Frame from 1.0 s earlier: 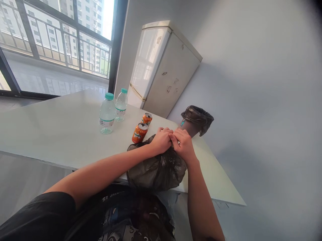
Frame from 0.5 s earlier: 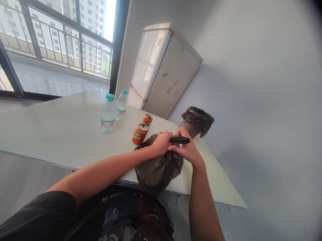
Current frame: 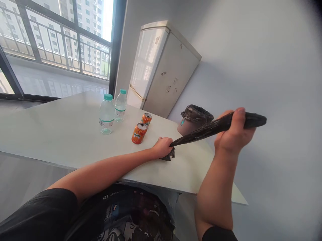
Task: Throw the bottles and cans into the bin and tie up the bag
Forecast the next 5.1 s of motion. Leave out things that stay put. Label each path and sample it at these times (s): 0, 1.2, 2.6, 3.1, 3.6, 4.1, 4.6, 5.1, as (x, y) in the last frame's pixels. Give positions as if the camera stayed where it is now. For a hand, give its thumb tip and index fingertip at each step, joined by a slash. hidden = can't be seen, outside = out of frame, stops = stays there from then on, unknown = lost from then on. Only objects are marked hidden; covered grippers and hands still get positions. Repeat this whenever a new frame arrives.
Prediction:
loose black plastic bag: (211, 129) (178, 128) (183, 137) (169, 144) (179, 138) (177, 140) (170, 126) (179, 132)
left hand: (171, 146)/(172, 149) (183, 156)/(183, 144) (177, 144)/(172, 151) (174, 137)/(177, 152) (170, 151)/(171, 149) (170, 152)/(169, 147) (166, 140)/(164, 137) (170, 148)/(168, 146)
right hand: (239, 108)/(225, 119) (174, 119)/(175, 131) unknown

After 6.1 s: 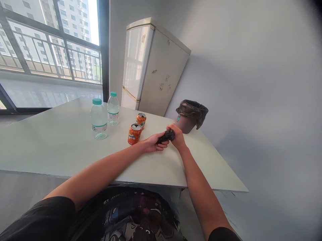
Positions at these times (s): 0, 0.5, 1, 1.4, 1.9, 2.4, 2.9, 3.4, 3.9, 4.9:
loose black plastic bag: (167, 136) (164, 140) (164, 136) (169, 132) (169, 132) (168, 130) (166, 128) (167, 131) (164, 130) (165, 129)
left hand: (167, 132)/(165, 140) (169, 142)/(168, 142) (163, 143)/(166, 141) (168, 136)/(168, 138) (168, 135)/(166, 138) (167, 133)/(164, 136) (167, 131)/(164, 135) (166, 132)/(167, 135) (162, 129)/(161, 129) (161, 130)/(160, 128)
right hand: (169, 131)/(168, 132) (165, 132)/(162, 133) (165, 131)/(163, 134) (170, 127)/(168, 128) (170, 130)/(168, 131) (170, 130)/(168, 127) (168, 126)/(164, 127) (169, 127)/(169, 125) (169, 128)/(170, 127) (169, 129)/(171, 127)

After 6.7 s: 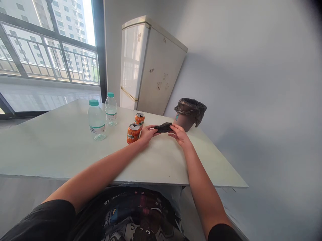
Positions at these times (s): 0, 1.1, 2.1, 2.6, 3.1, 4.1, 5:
loose black plastic bag: (164, 128) (164, 138) (166, 137) (166, 141) (167, 143) (170, 131) (199, 154)
left hand: (159, 130)/(158, 127) (170, 142)/(169, 144) (170, 145)/(172, 147) (171, 148)/(172, 150) (167, 150)/(171, 152) (172, 144)/(169, 149) (169, 151)/(167, 152)
right hand: (169, 126)/(169, 126) (163, 132)/(162, 138) (164, 128)/(167, 136) (161, 134)/(167, 147) (162, 137)/(165, 147) (172, 128)/(171, 126) (203, 145)/(205, 144)

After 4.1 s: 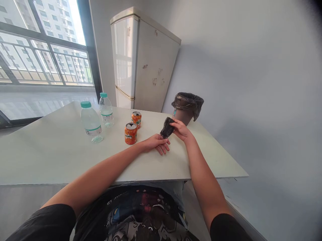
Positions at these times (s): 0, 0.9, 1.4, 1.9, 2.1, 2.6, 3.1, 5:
loose black plastic bag: (168, 128) (197, 148) stops
small mauve waste bin: (185, 114) (185, 114) (185, 114) (181, 115) (173, 122) (146, 129) (141, 128) (141, 128)
black bin liner: (188, 102) (188, 102) (188, 102) (183, 104) (175, 108) (146, 113) (154, 109) (154, 109)
left hand: (170, 140)/(168, 145) (168, 147)/(166, 149) (167, 149)/(165, 152) (165, 149)/(165, 152) (170, 163)/(169, 163) (169, 173)/(169, 175) (168, 173)/(170, 175) (169, 174)/(172, 175)
right hand: (170, 124)/(169, 123) (202, 139)/(204, 137) (199, 112)/(199, 109) (185, 103)/(185, 101) (180, 108)/(179, 106) (148, 113)/(149, 104) (84, 110)/(81, 108) (105, 89)/(104, 87)

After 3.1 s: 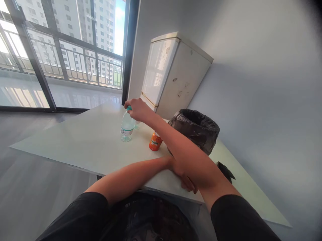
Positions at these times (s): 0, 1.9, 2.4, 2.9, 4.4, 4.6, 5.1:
clear bottle with teal cap: (137, 123) (137, 123) (143, 98) (206, 112) hidden hidden hidden
orange soda can: (155, 142) (155, 142) (155, 142) (155, 142) (208, 106) (199, 122) hidden
right hand: (128, 111)/(125, 109) (146, 96)/(145, 94) (155, 90)/(158, 84) (208, 99)/(211, 96) (206, 113)/(214, 103) (200, 125)/(201, 118) (152, 132)/(149, 124)

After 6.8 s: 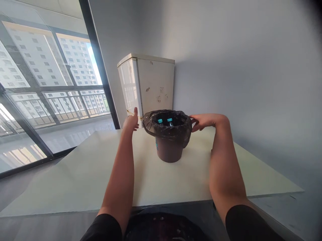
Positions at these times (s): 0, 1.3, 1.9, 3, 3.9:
black bin liner: (168, 125) (160, 113) (157, 116) (158, 119) (158, 121)
left hand: (141, 106)/(142, 119) (116, 93)/(123, 93) (122, 95)/(116, 99) (150, 105)/(149, 99) (157, 106)/(157, 107)
right hand: (193, 130)/(183, 123) (194, 86)/(197, 99) (187, 98)/(188, 97) (168, 104)/(167, 103) (155, 116)/(159, 110)

